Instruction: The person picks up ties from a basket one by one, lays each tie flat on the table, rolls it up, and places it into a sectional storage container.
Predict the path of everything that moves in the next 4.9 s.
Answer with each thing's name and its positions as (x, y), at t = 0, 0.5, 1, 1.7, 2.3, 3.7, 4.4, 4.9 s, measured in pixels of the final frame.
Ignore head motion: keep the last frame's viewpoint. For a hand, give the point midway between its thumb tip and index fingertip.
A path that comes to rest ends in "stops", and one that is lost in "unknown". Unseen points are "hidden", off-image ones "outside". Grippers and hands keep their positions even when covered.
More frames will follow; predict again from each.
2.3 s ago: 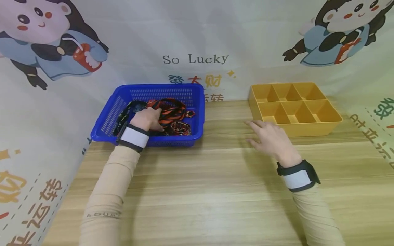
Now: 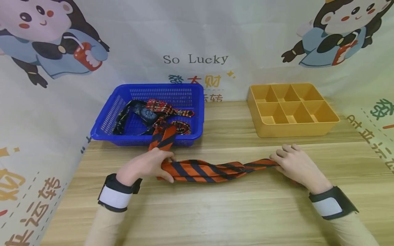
orange and navy striped tie: (206, 171) (219, 172) (213, 168) (209, 167) (213, 164) (219, 164) stops
left hand: (173, 168) (162, 172) (155, 166) (137, 162) (131, 164) (118, 153) (114, 158) (119, 158)
right hand: (263, 158) (282, 165) (258, 154) (245, 145) (290, 134) (300, 147) (301, 152) (276, 145)

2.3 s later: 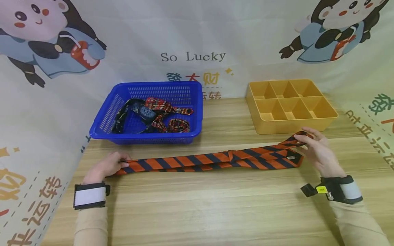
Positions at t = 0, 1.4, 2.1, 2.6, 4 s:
left hand: (131, 162) (117, 152) (113, 157) (119, 157) (119, 157)
right hand: (288, 131) (298, 143) (299, 148) (274, 142) (227, 159)

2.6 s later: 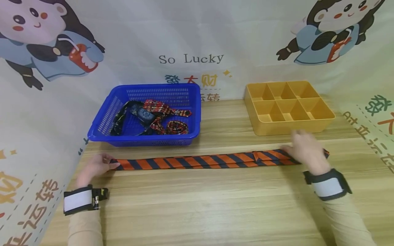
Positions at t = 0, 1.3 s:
right hand: (272, 143) (225, 160)

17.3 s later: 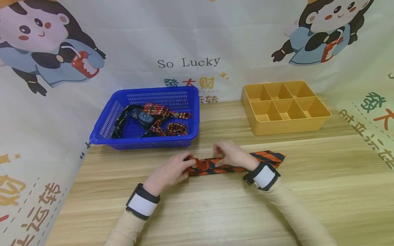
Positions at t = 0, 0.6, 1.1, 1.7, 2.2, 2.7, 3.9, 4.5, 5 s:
orange and navy striped tie: (225, 166) (224, 165) (225, 165) (229, 164) (231, 163) (233, 163) (227, 161) (234, 161) (235, 163)
left hand: (188, 167) (185, 169) (190, 167) (196, 164) (201, 166) (210, 165) (210, 164) (209, 162) (207, 163)
right hand: (210, 160) (249, 157) (251, 158) (251, 158) (250, 158) (233, 157) (213, 160) (237, 153) (244, 154)

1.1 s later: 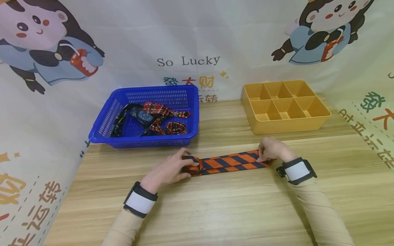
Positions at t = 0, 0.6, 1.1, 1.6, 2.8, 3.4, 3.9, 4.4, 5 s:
orange and navy striped tie: (225, 164) (228, 163) (230, 162) (233, 162) (227, 160) (233, 161) (235, 163) stops
left hand: (190, 166) (195, 163) (201, 165) (210, 164) stops
right hand: (250, 157) (251, 157) (250, 157) (233, 156) (213, 159) (236, 152) (243, 154) (248, 166) (246, 154)

